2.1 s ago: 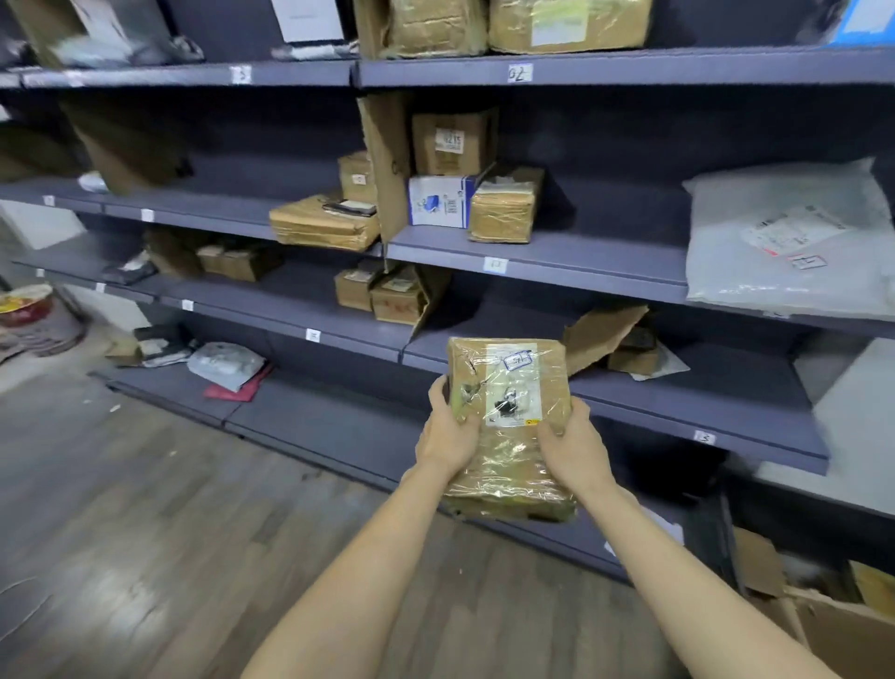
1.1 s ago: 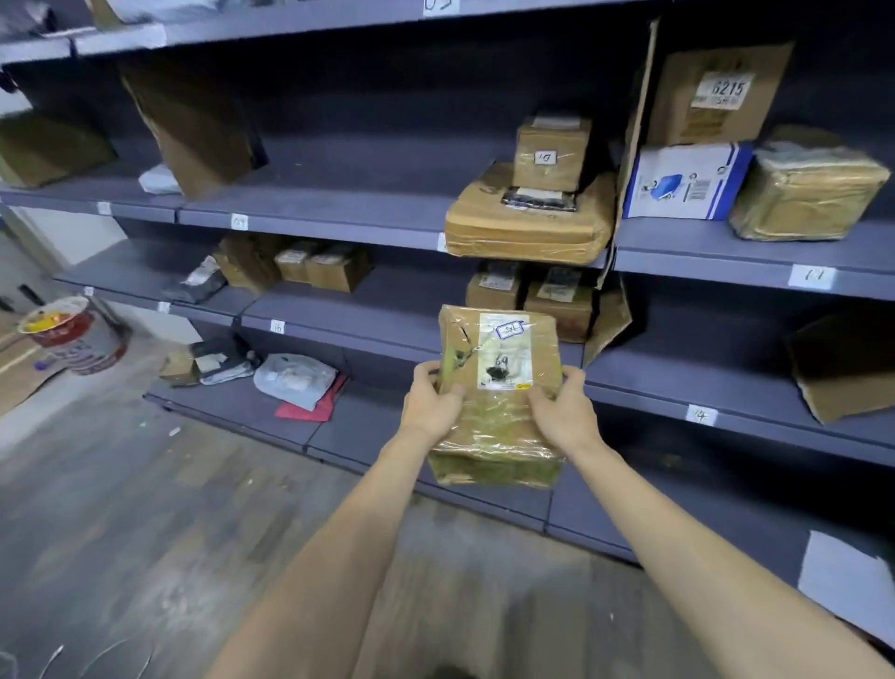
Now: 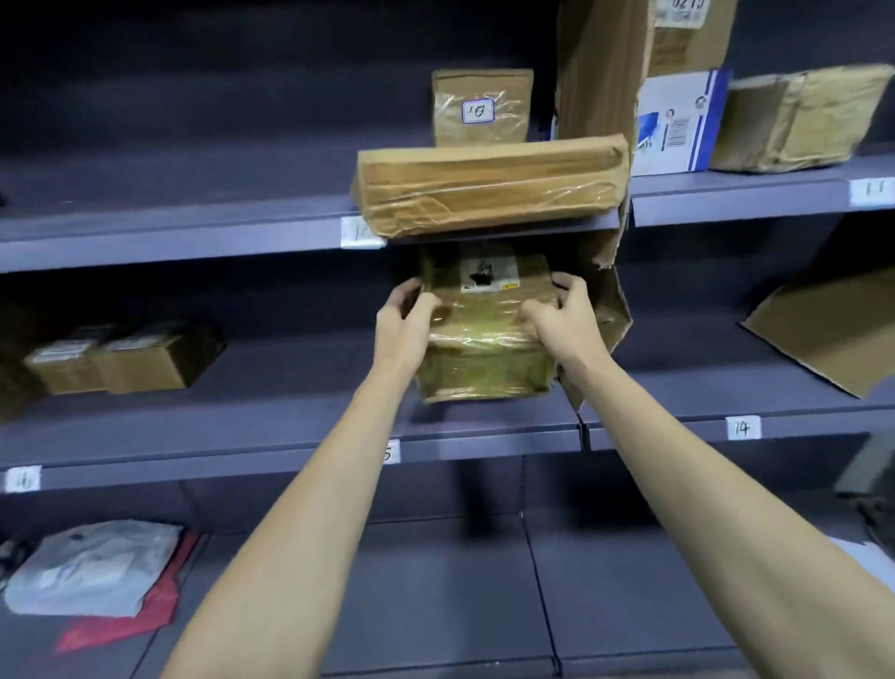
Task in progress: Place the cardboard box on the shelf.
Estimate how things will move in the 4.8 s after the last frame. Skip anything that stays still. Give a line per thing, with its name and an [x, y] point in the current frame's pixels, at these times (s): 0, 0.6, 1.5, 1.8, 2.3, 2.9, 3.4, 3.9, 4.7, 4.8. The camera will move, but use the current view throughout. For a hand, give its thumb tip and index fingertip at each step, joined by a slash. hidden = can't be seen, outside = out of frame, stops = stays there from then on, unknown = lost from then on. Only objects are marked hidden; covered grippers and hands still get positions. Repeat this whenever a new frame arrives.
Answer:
large tape-wrapped cardboard box: [485, 325] [480, 314] [482, 302] [478, 311] stops
left hand: [434, 301]/[427, 284] [467, 295]/[416, 266] [430, 343]/[400, 332] [447, 343]/[443, 322] [688, 399]/[685, 380] outside outside outside outside outside
right hand: [520, 303]/[550, 274] [507, 247]/[548, 245] [508, 318]/[548, 312] [497, 321]/[520, 308] [751, 390]/[768, 384] outside outside outside outside outside

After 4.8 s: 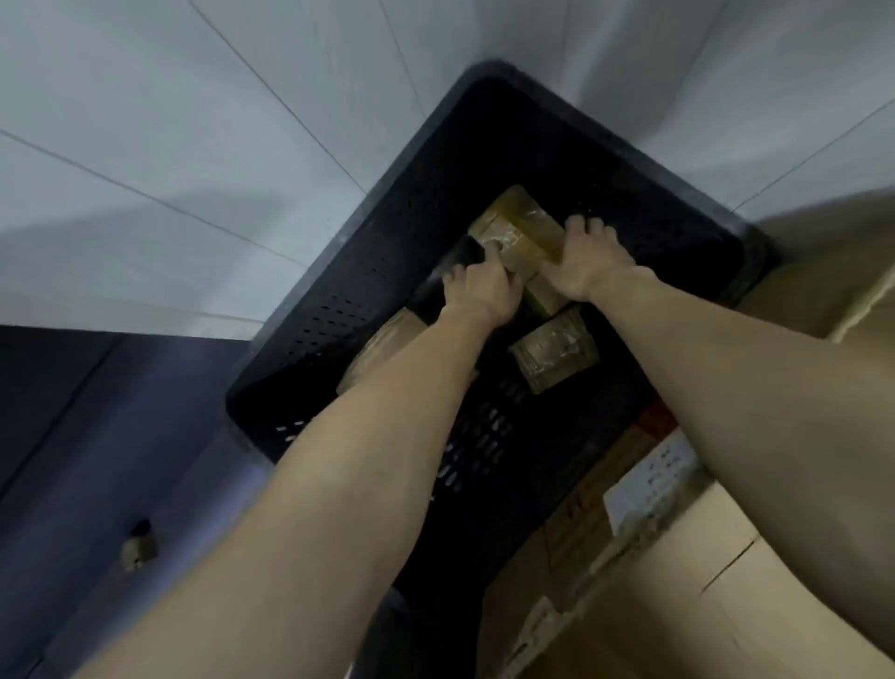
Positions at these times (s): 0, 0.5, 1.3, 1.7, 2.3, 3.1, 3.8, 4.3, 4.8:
right hand: [539, 259]/[574, 220] [525, 274]/[563, 250] unknown

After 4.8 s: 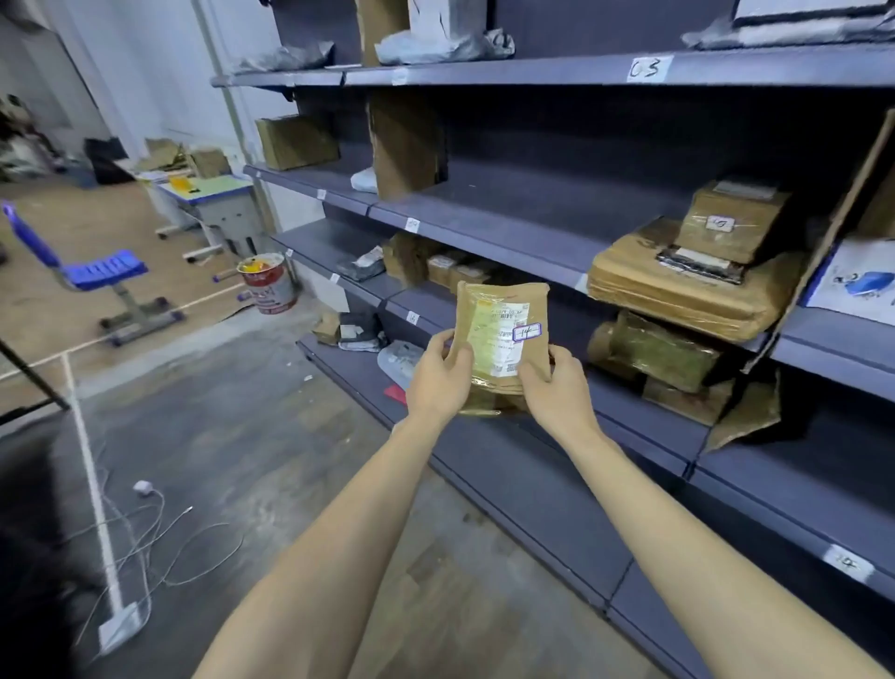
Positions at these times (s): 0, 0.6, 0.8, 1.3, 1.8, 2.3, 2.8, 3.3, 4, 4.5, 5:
yellow-taped cardboard box: [501, 343] [457, 252] [510, 231] [549, 235] [780, 376] outside [859, 476] [815, 416] [809, 430] [809, 430] hidden
left hand: [465, 343]/[460, 332] [431, 253]/[434, 247] [480, 231]/[484, 224] [520, 251]/[518, 232] [732, 380]/[734, 342] [883, 540]/[865, 497] [854, 496]/[812, 458] [798, 423]/[773, 423] [864, 507]/[846, 489] outside outside
right hand: [520, 365]/[528, 356] [462, 269]/[474, 283] [518, 243]/[540, 248] [553, 260]/[578, 262] [790, 418]/[837, 424] outside [870, 515]/[873, 502] [818, 425]/[849, 432] outside outside unknown

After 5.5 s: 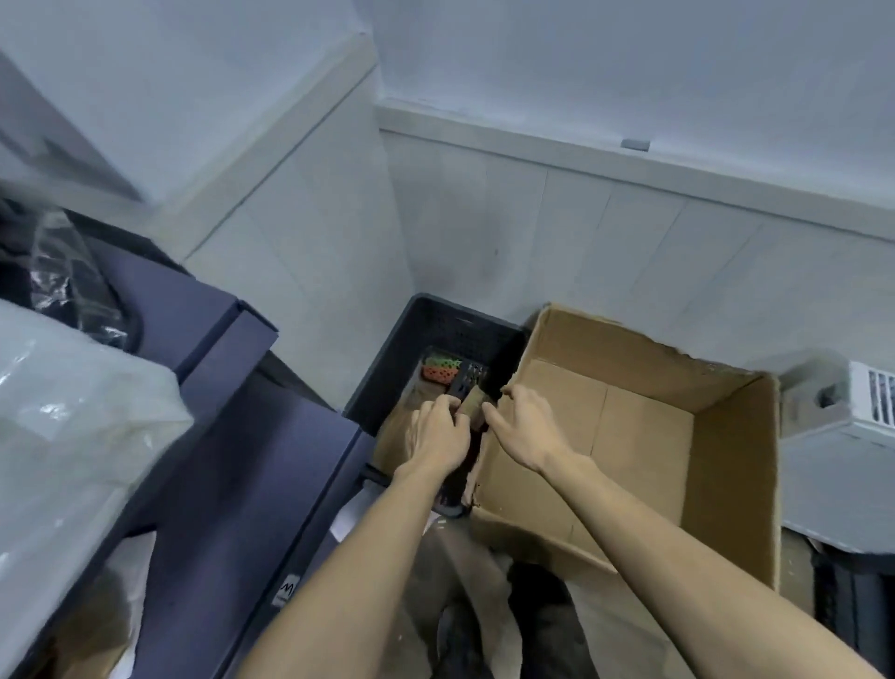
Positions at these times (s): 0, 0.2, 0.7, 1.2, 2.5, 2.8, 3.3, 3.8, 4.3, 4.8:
small cardboard box with white label: [474, 406] [474, 406] [474, 406] [473, 408] [449, 200] [448, 131] [516, 78] [387, 119] hidden hidden
left hand: [461, 412]/[457, 401] [453, 378]/[448, 370] [449, 399]/[441, 393] [457, 409]/[453, 409] [423, 230]/[427, 218] [411, 159]/[366, 139] [476, 99]/[413, 58] [307, 169]/[185, 76] unknown
right hand: [486, 404]/[501, 394] [478, 365]/[491, 361] [466, 383]/[475, 372] [472, 398]/[481, 385] [467, 212]/[477, 195] [494, 141]/[496, 112] [585, 90]/[580, 29] [489, 118]/outside unknown

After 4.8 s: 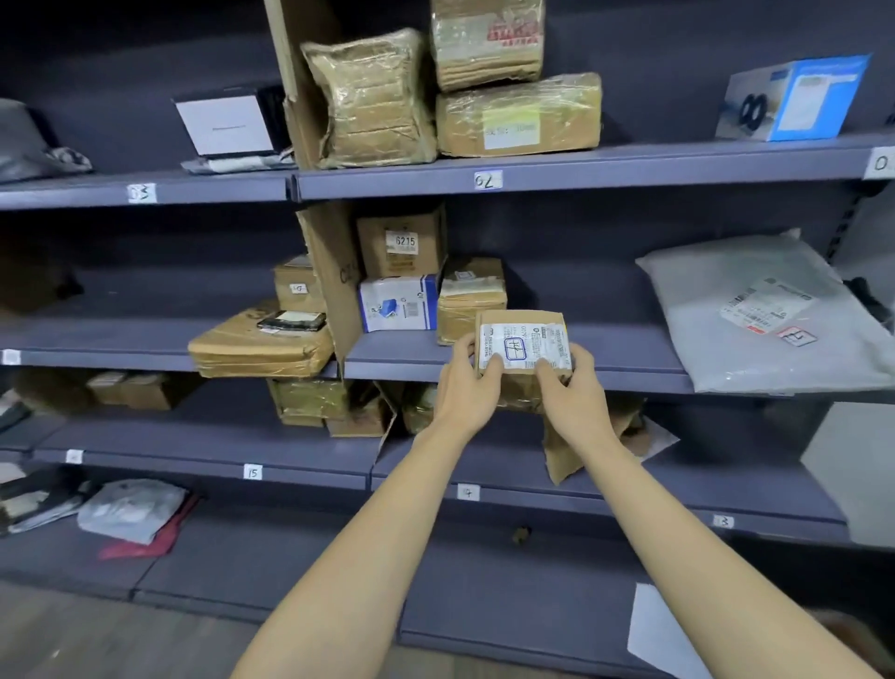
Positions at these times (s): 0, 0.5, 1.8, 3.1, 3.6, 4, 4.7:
small cardboard box with white label: [523, 356] [455, 389] [486, 413] [483, 403] [483, 403] [483, 403] hidden
left hand: [497, 356]/[483, 334] [429, 393]/[417, 375] [466, 436]/[466, 412] [496, 457]/[497, 437] [596, 513]/[605, 494] [813, 592]/[821, 576] outside
right hand: [544, 360]/[560, 338] [474, 388]/[490, 373] [491, 416]/[496, 416] [522, 462]/[536, 451] [626, 541]/[650, 537] [887, 619]/outside outside

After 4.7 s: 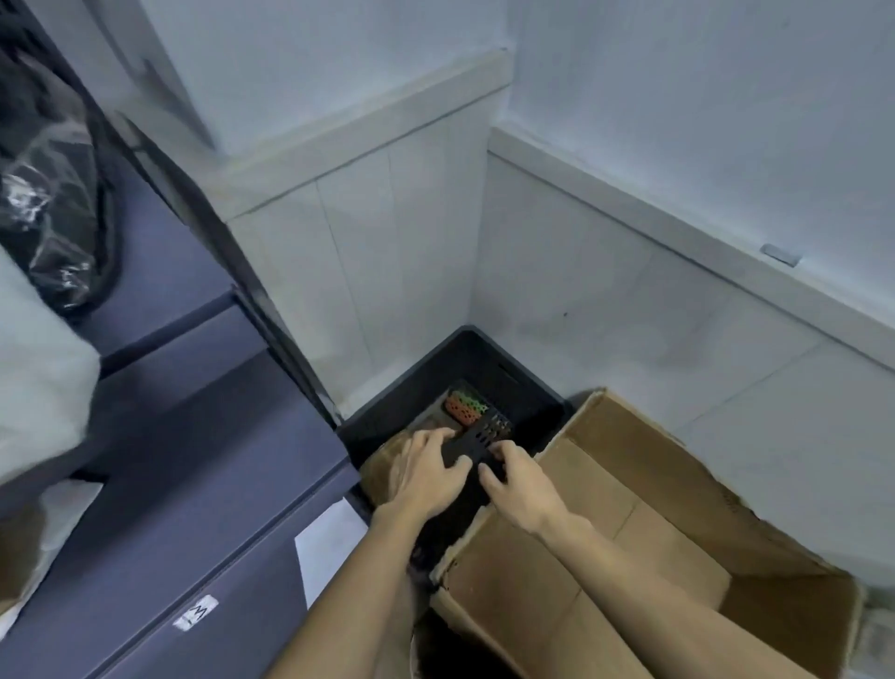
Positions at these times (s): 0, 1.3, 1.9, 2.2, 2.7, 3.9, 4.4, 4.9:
flat brown cardboard box: [382, 469] [400, 471] [452, 428] [485, 368] [600, 187] [632, 60] [625, 97] outside
left hand: [464, 454]/[452, 429] [404, 483]/[377, 471] [439, 451]/[425, 441] [455, 396]/[440, 377] [536, 207]/[527, 222] [495, 34]/[453, 58] [520, 114]/[469, 83] [521, 88]/[453, 11]
right hand: [476, 464]/[487, 446] [429, 475]/[443, 460] [479, 403]/[496, 395] [524, 341]/[541, 334] [674, 146]/[686, 129] [673, 115]/[693, 132] [678, 156]/[701, 129] [753, 87]/[801, 8]

